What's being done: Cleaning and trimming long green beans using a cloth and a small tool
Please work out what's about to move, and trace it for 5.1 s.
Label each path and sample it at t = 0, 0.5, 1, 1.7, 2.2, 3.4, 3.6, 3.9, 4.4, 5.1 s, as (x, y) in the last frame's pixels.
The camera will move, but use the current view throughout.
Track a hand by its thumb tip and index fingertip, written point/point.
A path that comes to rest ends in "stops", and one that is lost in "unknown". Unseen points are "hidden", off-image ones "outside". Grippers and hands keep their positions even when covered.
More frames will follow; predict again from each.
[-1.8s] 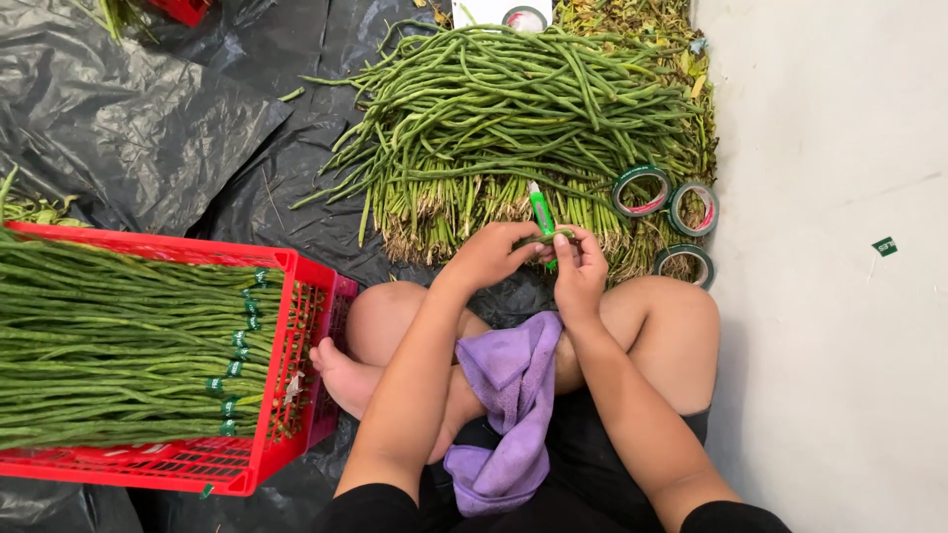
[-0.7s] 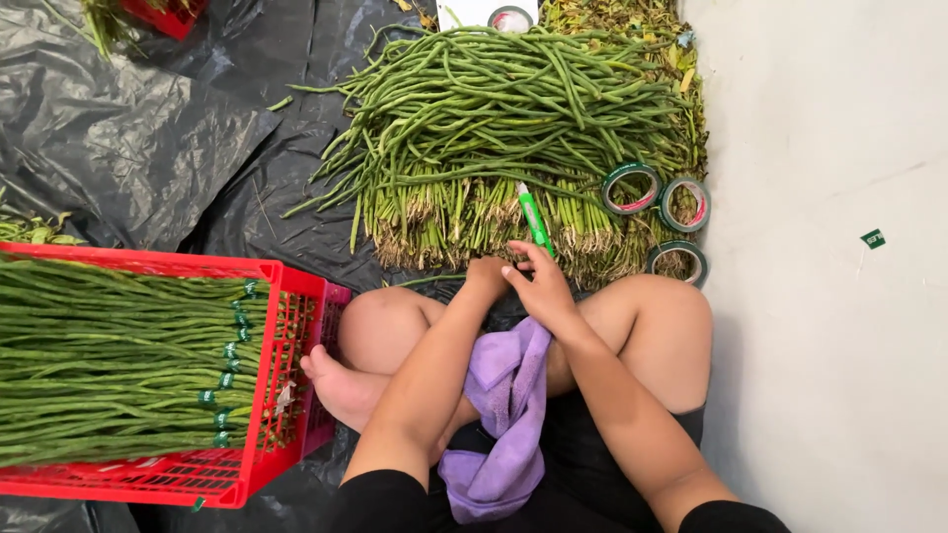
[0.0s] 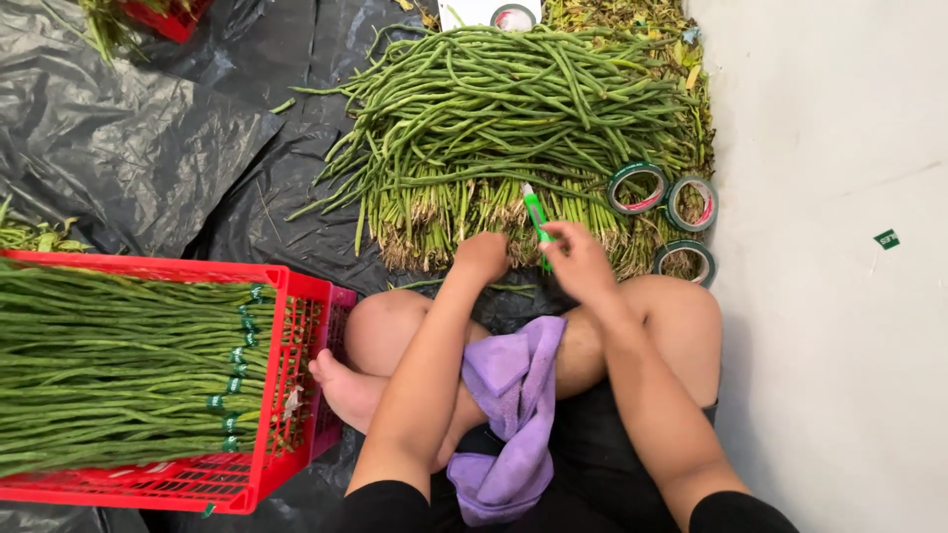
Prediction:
long green bean: (481, 173) (481, 173) (465, 176) (392, 161) (415, 171) (405, 175) (383, 164) (469, 155) (487, 158) (483, 155)
left hand: (505, 257)/(499, 253) (504, 255)/(500, 241) (505, 225)/(503, 210) (416, 169)/(417, 156) (398, 172)/(395, 162) (402, 170)/(404, 161) (424, 174)/(429, 163) (471, 186)/(479, 172) (479, 190)/(488, 176) (485, 193)/(490, 183)
right hand: (544, 248)/(542, 230) (558, 230)/(561, 202) (557, 212)/(544, 186) (535, 206)/(521, 215) (558, 213)/(575, 220) (569, 197)/(581, 196) (513, 267)/(508, 245) (464, 371)/(449, 349) (476, 343)/(452, 350) (478, 363)/(464, 343)

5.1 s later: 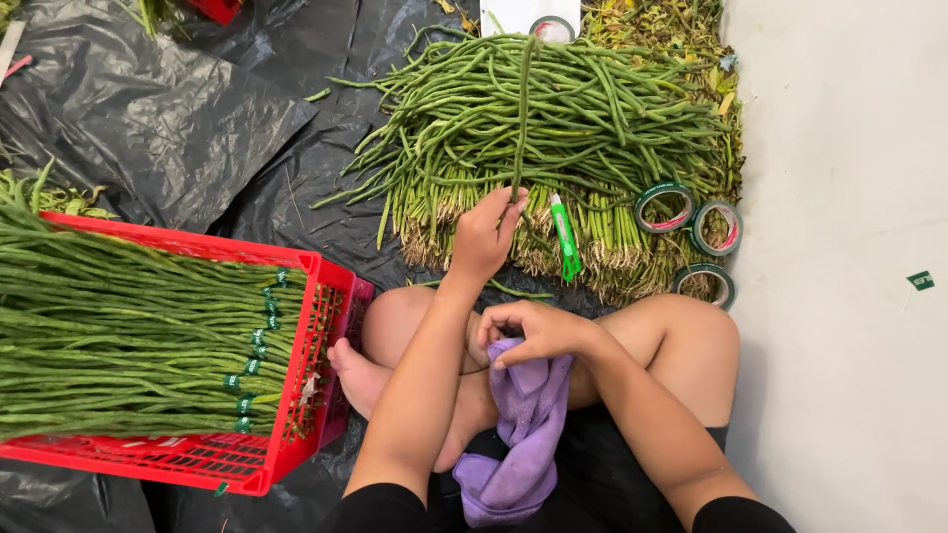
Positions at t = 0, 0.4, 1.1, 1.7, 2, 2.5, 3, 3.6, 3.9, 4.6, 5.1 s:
purple cloth: (521, 425) (522, 414) (558, 259) (603, 249) (545, 253) (531, 263) (534, 278) (527, 277) (524, 279) stops
long green bean: (518, 163) (511, 166) (481, 169) (542, 215) (515, 214) (481, 202) (496, 219) (485, 199) (449, 186) (434, 181) (387, 174)
left hand: (519, 200)/(525, 191) (518, 199)/(523, 191) (511, 192)/(513, 183) (534, 215)/(532, 208) (538, 227)/(536, 220) (522, 204)/(525, 209) (550, 219)/(549, 233) (515, 199)/(517, 226) (501, 189)/(512, 216) (429, 169)/(450, 185) (395, 172)/(414, 168)
right hand: (497, 368)/(485, 348) (533, 335)/(499, 324) (632, 223)/(650, 225) (590, 266)/(560, 244) (565, 242)/(559, 216) (564, 245)/(567, 213) (553, 238)/(551, 220) (549, 235)/(544, 226) (540, 239)/(536, 230) (544, 240)/(541, 231) (536, 252)/(533, 243)

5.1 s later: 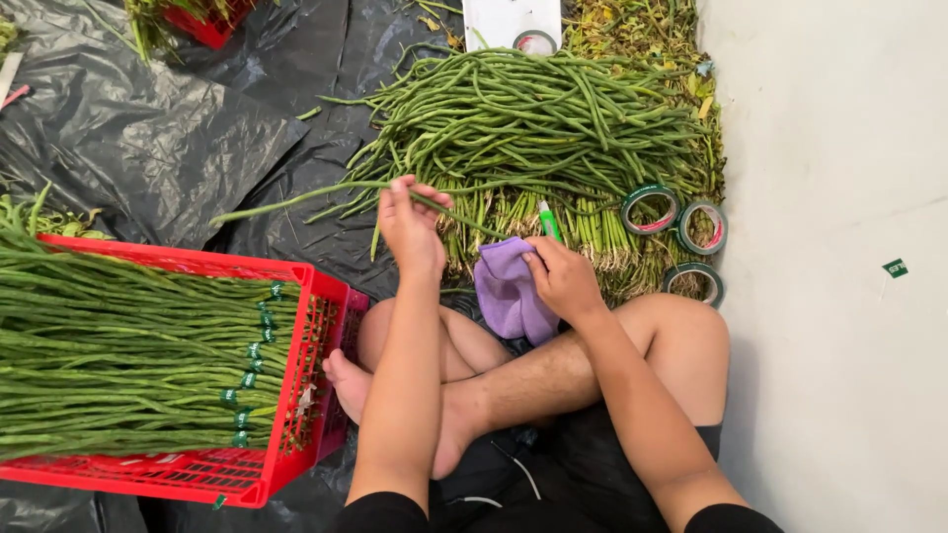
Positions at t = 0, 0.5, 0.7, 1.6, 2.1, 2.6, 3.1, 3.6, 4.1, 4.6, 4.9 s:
purple cloth: (511, 287) (534, 274) (534, 268) (529, 275) (555, 265) (617, 242) (591, 254) (615, 245) (538, 272) (519, 297) (557, 339)
long green bean: (382, 185) (372, 176) (399, 166) (585, 198) (639, 212) (642, 230) (585, 247) (487, 173) (538, 176) (416, 180) (416, 199)
left hand: (390, 183)/(408, 179) (382, 178)/(400, 167) (431, 180)/(446, 166) (546, 243)/(564, 203) (550, 245)/(554, 236) (529, 239)/(536, 234) (556, 254)/(546, 255) (492, 203)/(509, 214) (553, 235)/(555, 238) (425, 185)/(436, 189) (382, 183)/(393, 184)
right hand: (527, 256)/(524, 247) (576, 227)/(565, 219) (589, 224)/(575, 215) (552, 240)/(540, 230) (619, 226)/(611, 214) (638, 231)/(635, 214) (668, 234)/(665, 215) (709, 222)/(712, 215) (560, 243)/(568, 229) (527, 284)/(518, 260) (564, 332)/(547, 305)

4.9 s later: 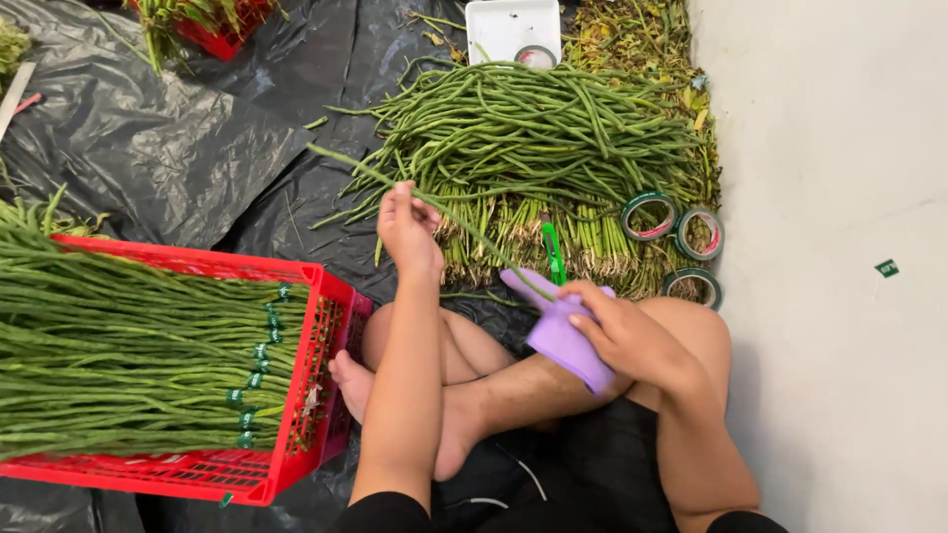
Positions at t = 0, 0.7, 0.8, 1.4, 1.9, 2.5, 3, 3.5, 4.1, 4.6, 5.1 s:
purple cloth: (567, 338) (548, 423) stops
long green bean: (467, 295) (467, 295) (467, 295) (467, 295) (467, 295) (467, 295) (467, 295) (467, 295) (467, 295) (467, 295) (492, 290)
long green bean: (430, 201) (444, 196) (443, 198) (455, 191) (428, 207) (457, 241) (447, 247) (462, 264) (455, 285) stops
left hand: (397, 186)/(408, 187) (415, 191)/(428, 192) (421, 190)/(434, 194) (469, 195)/(478, 200) (420, 204)/(396, 205) (530, 237)/(525, 245) (465, 231)/(446, 235) (519, 267)/(519, 266) (519, 279)/(515, 284) stops
right hand: (578, 324)/(561, 299) (536, 361)/(525, 331) (536, 288)/(533, 256) (532, 252)/(531, 247) (531, 257)/(522, 250) (542, 252)/(535, 249) (547, 253)/(543, 251) (542, 270)/(540, 268) (549, 273)/(549, 273) stops

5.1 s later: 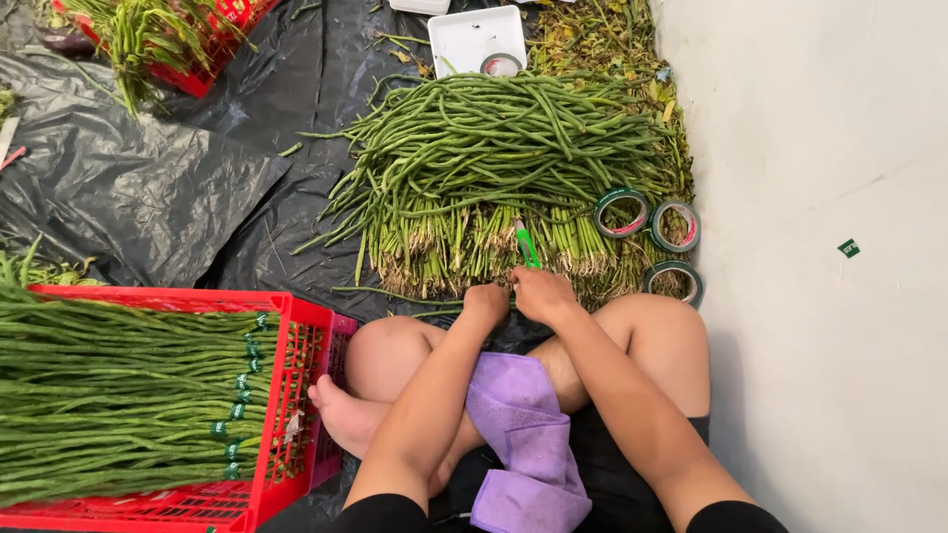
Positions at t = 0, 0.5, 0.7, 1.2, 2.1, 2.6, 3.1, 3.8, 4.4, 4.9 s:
long green bean: (449, 311) (410, 334) (367, 349) (288, 337) (257, 341) (315, 329) (343, 320) (394, 276) (403, 325) (423, 324)
long green bean: (430, 302) (418, 302) (410, 300) (394, 296) (392, 295) (398, 303) (400, 304) (410, 268) (390, 321) (401, 321)
green utility knife: (527, 247) (527, 247) (544, 255) (536, 242) (483, 297) stops
left hand: (498, 298)/(494, 306) (486, 295)/(493, 280) (475, 288)/(488, 270) (476, 274)/(485, 258) (492, 262)/(500, 247) (506, 263)/(512, 253) (508, 265)/(503, 264) (411, 269)/(411, 270) (484, 310)/(483, 306) (494, 310)/(491, 317)
right hand: (518, 285)/(517, 285) (505, 296)/(507, 281) (497, 293)/(504, 287) (500, 273)/(498, 259) (554, 235)/(562, 212) (544, 237)/(534, 228) (516, 248)/(513, 236) (521, 247)/(521, 249) (511, 303)/(506, 307) (515, 305)/(511, 307)

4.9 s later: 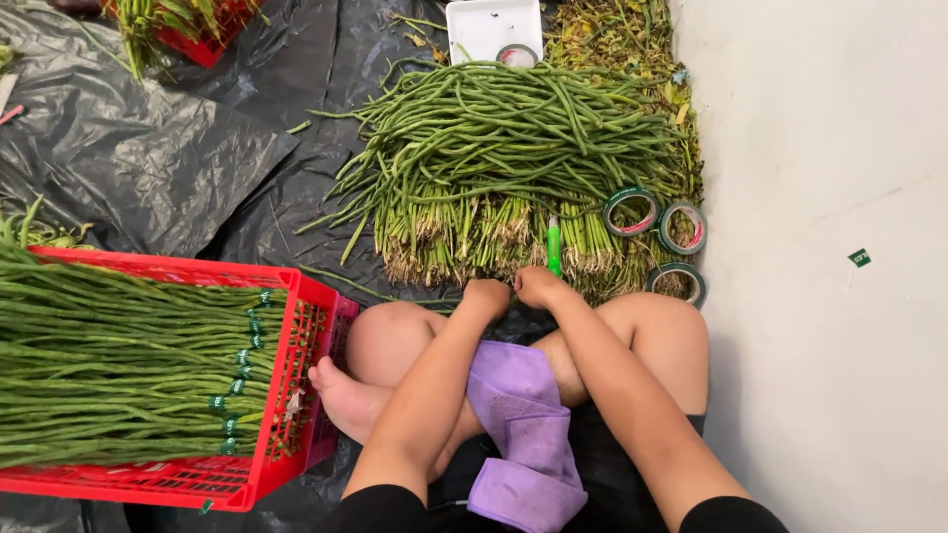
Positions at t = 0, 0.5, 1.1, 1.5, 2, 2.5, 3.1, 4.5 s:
long green bean: (437, 303) (464, 312) stops
long green bean: (477, 191) (477, 191) (476, 197) (475, 193) (485, 222) (449, 194) (413, 192) (488, 205)
left hand: (499, 297)/(495, 304) (519, 300)/(513, 298) (513, 248)/(509, 238) (483, 214)/(492, 205) (482, 215)/(487, 204) (472, 208)/(471, 194) (392, 187)/(389, 181) (478, 211)/(483, 206)
right hand: (521, 292)/(517, 294) (541, 232)/(552, 214) (545, 216)/(528, 213) (513, 238)/(497, 230) (520, 234)/(515, 215) (518, 228)/(506, 218) (514, 236)/(509, 234) (488, 287)/(481, 270)

